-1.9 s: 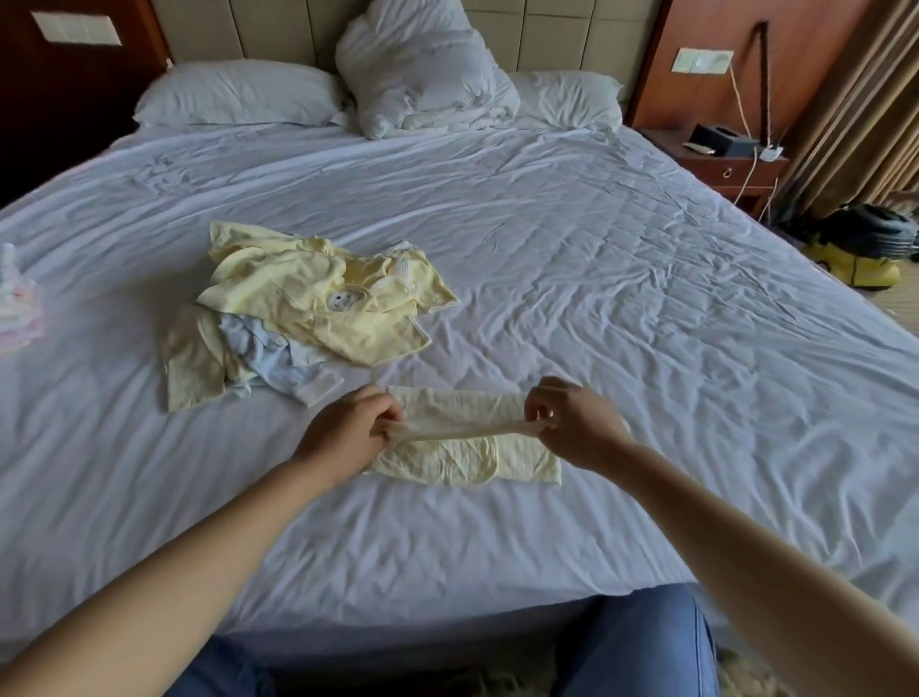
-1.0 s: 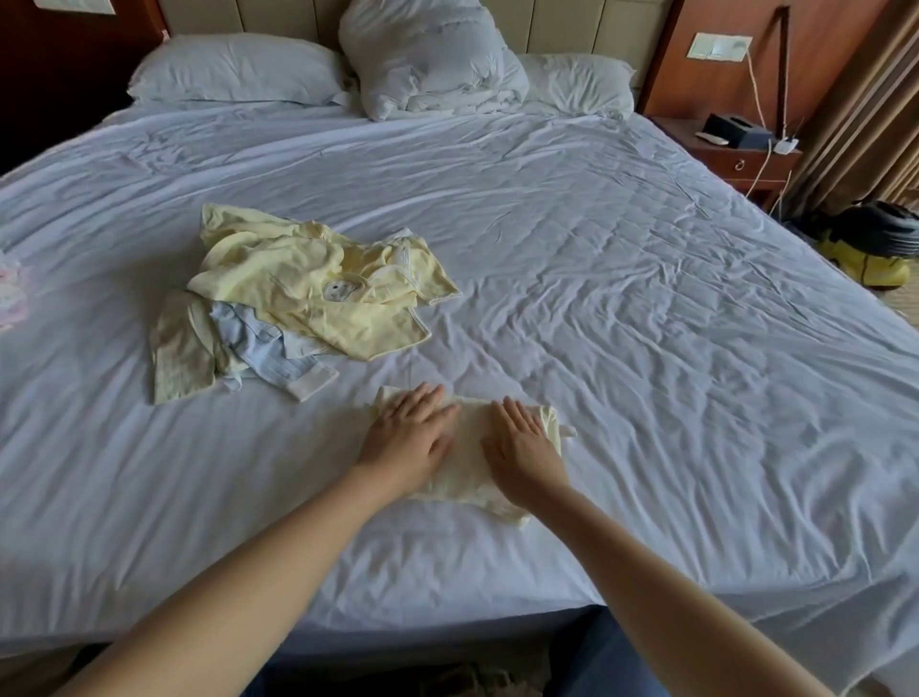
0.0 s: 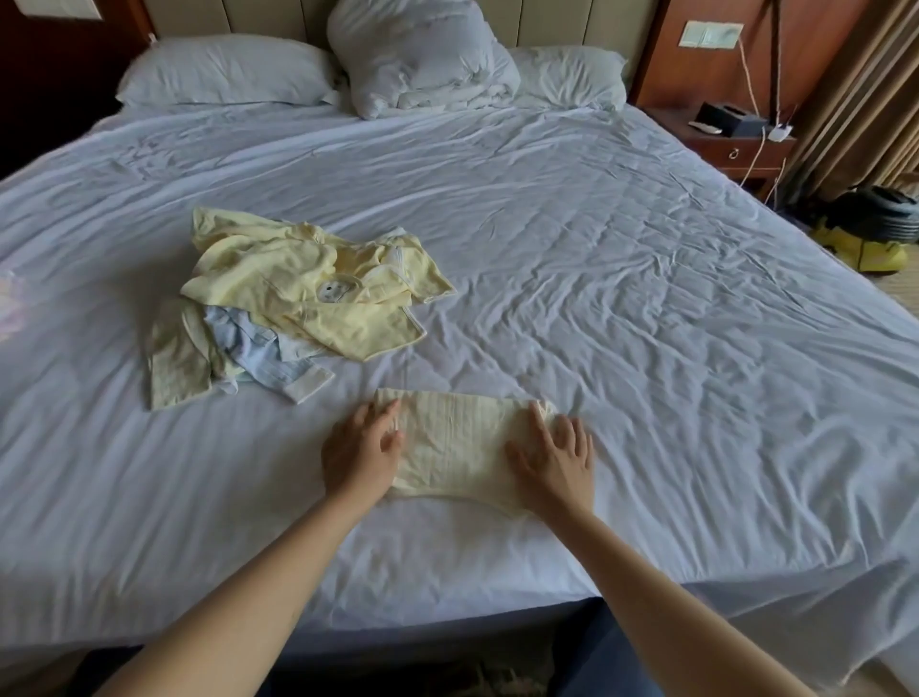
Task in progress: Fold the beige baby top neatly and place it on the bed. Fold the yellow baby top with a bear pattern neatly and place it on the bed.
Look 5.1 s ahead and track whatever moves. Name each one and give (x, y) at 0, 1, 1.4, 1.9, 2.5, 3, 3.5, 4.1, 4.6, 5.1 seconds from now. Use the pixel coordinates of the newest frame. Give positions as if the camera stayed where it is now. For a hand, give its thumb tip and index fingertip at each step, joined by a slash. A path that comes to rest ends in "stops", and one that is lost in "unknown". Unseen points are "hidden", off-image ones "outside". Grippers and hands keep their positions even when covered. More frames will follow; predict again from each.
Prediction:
beige baby top: (459, 446) (166, 439) outside outside outside stops
yellow buttoned baby top with bear patch: (302, 290) (302, 290) (302, 290) (302, 290) (302, 290) (302, 290) (302, 290) (303, 289) (330, 309) (397, 432)
left hand: (396, 432)/(397, 404) (22, 447)/(42, 411) outside outside outside outside (120, 354)/(131, 328) (223, 302)/(229, 266) (328, 372)/(313, 374) (496, 461)/(474, 460)
right hand: (509, 439)/(535, 402) (253, 412)/(226, 370) outside outside outside outside (195, 344)/(183, 324) (333, 335)/(335, 322) (424, 312)/(395, 315) (542, 468)/(531, 469)

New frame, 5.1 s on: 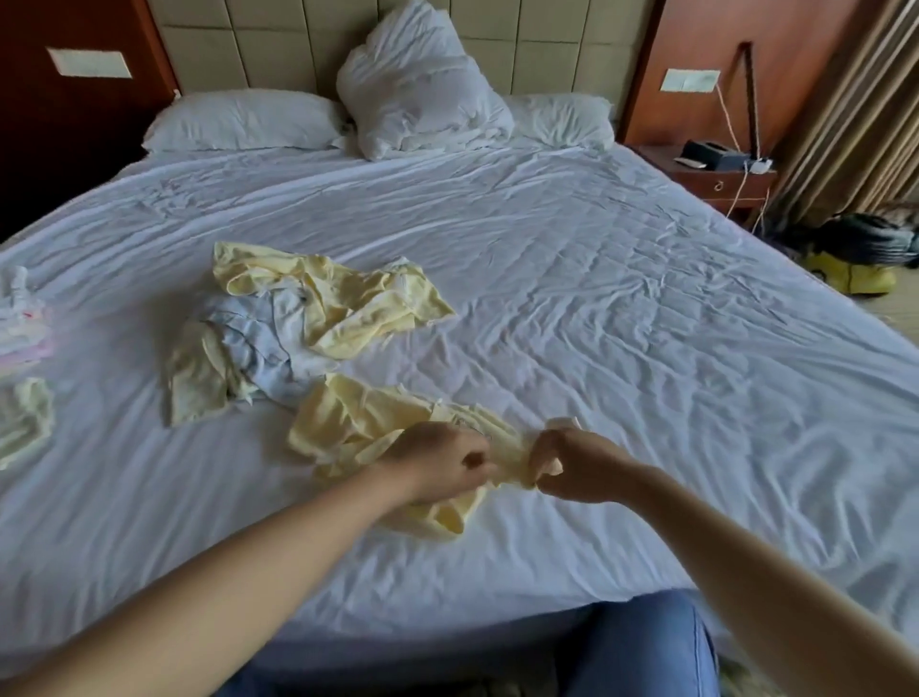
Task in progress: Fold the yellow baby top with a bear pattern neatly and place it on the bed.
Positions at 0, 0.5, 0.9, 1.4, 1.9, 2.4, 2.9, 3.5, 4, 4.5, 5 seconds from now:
yellow buttoned baby top with bear patch: (402, 443) (424, 479) (428, 487) (435, 386) (454, 308) (472, 367) (493, 456) (486, 484) (481, 463) (473, 450) (469, 447)
left hand: (495, 465)/(475, 466) (404, 373)/(406, 379) (394, 383)/(386, 381) (376, 282)/(372, 279) (340, 150)/(339, 181) (369, 269)/(355, 290) (434, 330)/(414, 345) (440, 357)/(431, 363) (535, 399)/(541, 379) (576, 402)/(575, 385) (588, 414)/(576, 381)
right hand: (539, 474)/(529, 476) (499, 407)/(494, 406) (486, 406)/(487, 412) (500, 343)/(509, 351) (559, 191)/(565, 218) (609, 286)/(616, 294) (579, 345)/(585, 346) (527, 366)/(533, 369) (591, 384)/(586, 381) (671, 386)/(657, 368) (671, 398)/(668, 378)

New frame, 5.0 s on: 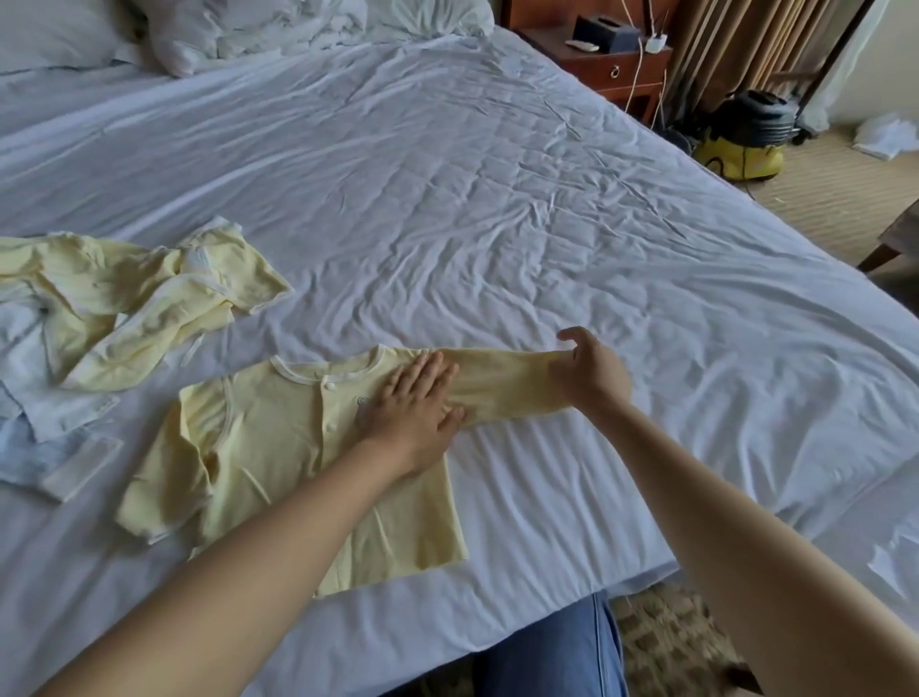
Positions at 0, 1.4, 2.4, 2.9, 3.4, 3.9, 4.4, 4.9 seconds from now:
yellow buttoned baby top with bear patch: (337, 460) (327, 475) (305, 487) (301, 471) (319, 476) (344, 471) (341, 478) (348, 469)
left hand: (464, 402)/(451, 358) (268, 389)/(268, 364) (117, 499)/(155, 459) (128, 529)/(147, 462) (237, 431)/(249, 380) (278, 419)/(292, 388) (310, 410)/(302, 361) (278, 388)/(252, 369)
right hand: (562, 360)/(558, 334) (384, 381)/(363, 350) (255, 433)/(244, 415) (183, 481)/(203, 474) (340, 340)/(342, 338) (390, 377)/(390, 345) (327, 403)/(349, 351) (365, 386)/(391, 343)

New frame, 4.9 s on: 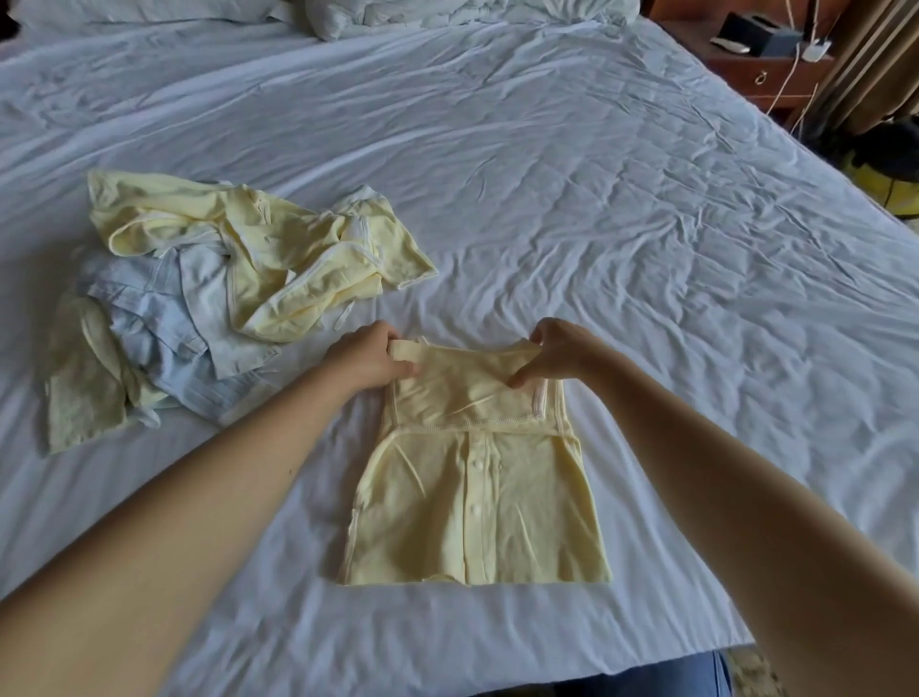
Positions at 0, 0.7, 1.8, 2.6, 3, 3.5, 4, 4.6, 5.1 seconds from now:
yellow buttoned baby top with bear patch: (477, 460) (476, 435) (472, 457) (462, 455) (465, 467) (460, 470) (469, 470) (465, 468) (410, 481)
left hand: (421, 368)/(395, 344) (394, 370)/(381, 358) (392, 407)/(379, 394) (361, 394)/(350, 401) (383, 428)/(360, 410) (385, 453)/(376, 405) (455, 477)/(446, 422) (392, 477)/(403, 440) (317, 493)/(322, 436)
right hand: (508, 383)/(531, 343) (545, 355)/(552, 353) (547, 419)/(551, 385) (556, 402)/(560, 401) (561, 424)/(581, 377) (547, 435)/(547, 387) (486, 469)/(486, 413) (534, 466)/(546, 412) (507, 480)/(494, 427)

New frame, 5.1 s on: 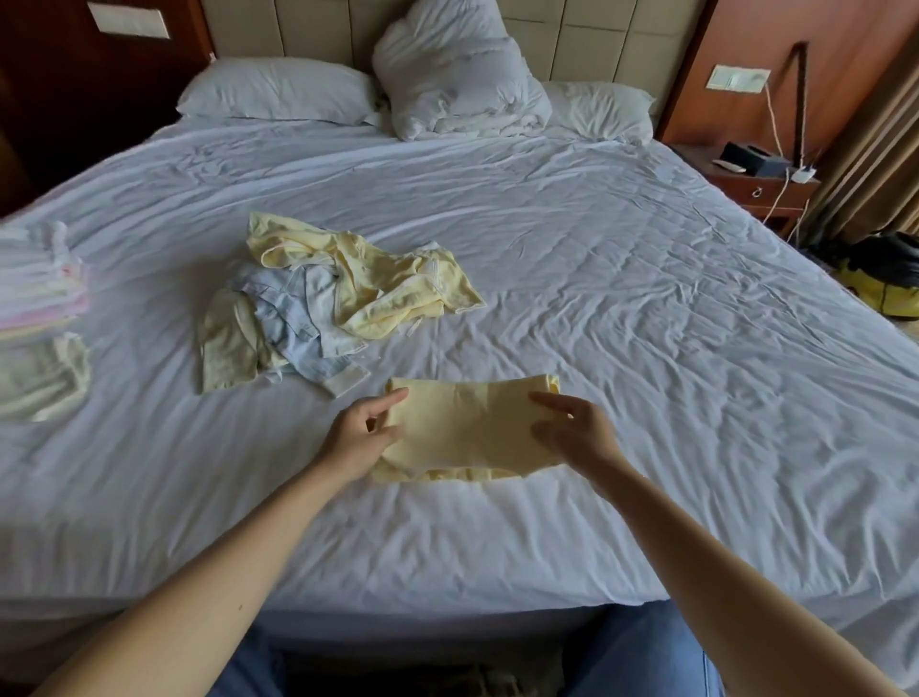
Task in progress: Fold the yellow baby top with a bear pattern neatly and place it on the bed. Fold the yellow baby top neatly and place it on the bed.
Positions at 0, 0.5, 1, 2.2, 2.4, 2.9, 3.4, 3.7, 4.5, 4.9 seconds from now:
yellow buttoned baby top with bear patch: (465, 428) (193, 404) outside outside stops
yellow wrap baby top with white trim: (402, 287) (402, 287) (402, 287) (402, 287) (402, 287) (402, 287) (402, 287) (406, 284) (494, 441) (498, 465)
left hand: (400, 428)/(407, 390) (87, 427)/(81, 370) outside outside outside (174, 326)/(169, 303) (324, 329)/(328, 302) (353, 335)/(357, 298) (461, 405)/(463, 396) (438, 408)/(458, 409)
right hand: (537, 432)/(529, 394) (275, 390)/(268, 347) (25, 345)/(24, 306) outside (24, 401)/(13, 369) (232, 326)/(218, 300) (366, 335)/(358, 317) (380, 318)/(383, 321) (522, 430)/(511, 437) (466, 349)/(451, 322)

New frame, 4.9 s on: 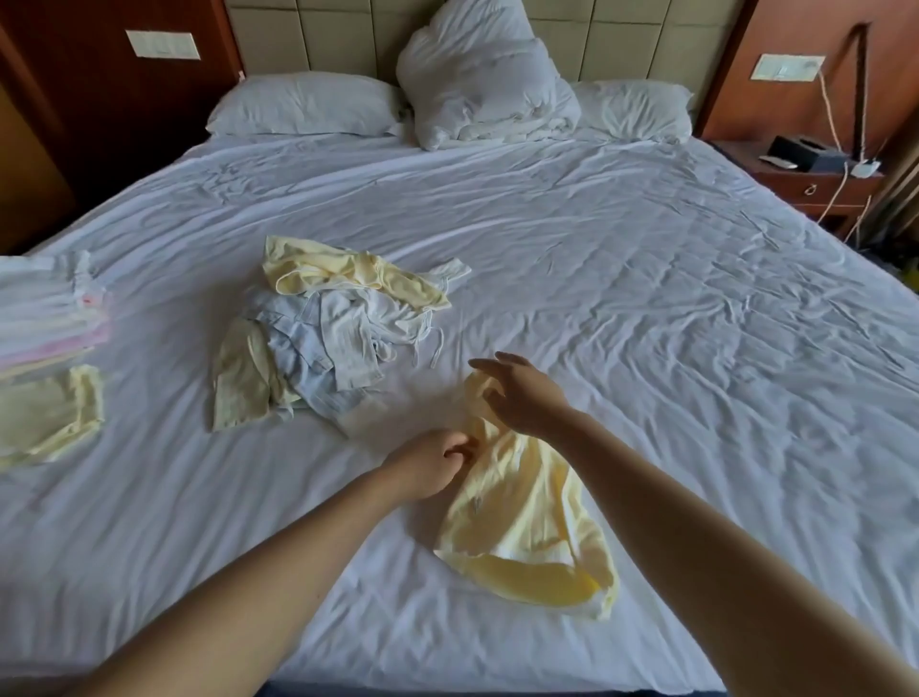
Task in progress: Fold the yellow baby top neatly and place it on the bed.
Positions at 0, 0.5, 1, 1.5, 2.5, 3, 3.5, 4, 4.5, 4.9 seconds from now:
yellow wrap baby top with white trim: (524, 510) (531, 509) (522, 504) (454, 507) (438, 462) (476, 308) (500, 306) (516, 301) (493, 495) (500, 505)
left hand: (457, 452)/(480, 452) (468, 426)/(473, 452) (427, 414)/(436, 414) (317, 458)/(317, 478) (329, 389)/(324, 398) (352, 156)/(350, 170) (383, 144)/(378, 175) (383, 152)/(377, 197) (409, 340)/(382, 371) (441, 361)/(446, 349)
right hand: (488, 386)/(471, 355) (497, 411)/(500, 398) (432, 458)/(435, 463) (444, 446)/(441, 463) (464, 416)/(475, 414) (564, 232)/(579, 240) (637, 182)/(611, 187) (673, 229)/(699, 250) (597, 395)/(615, 400) (558, 372)/(563, 377)

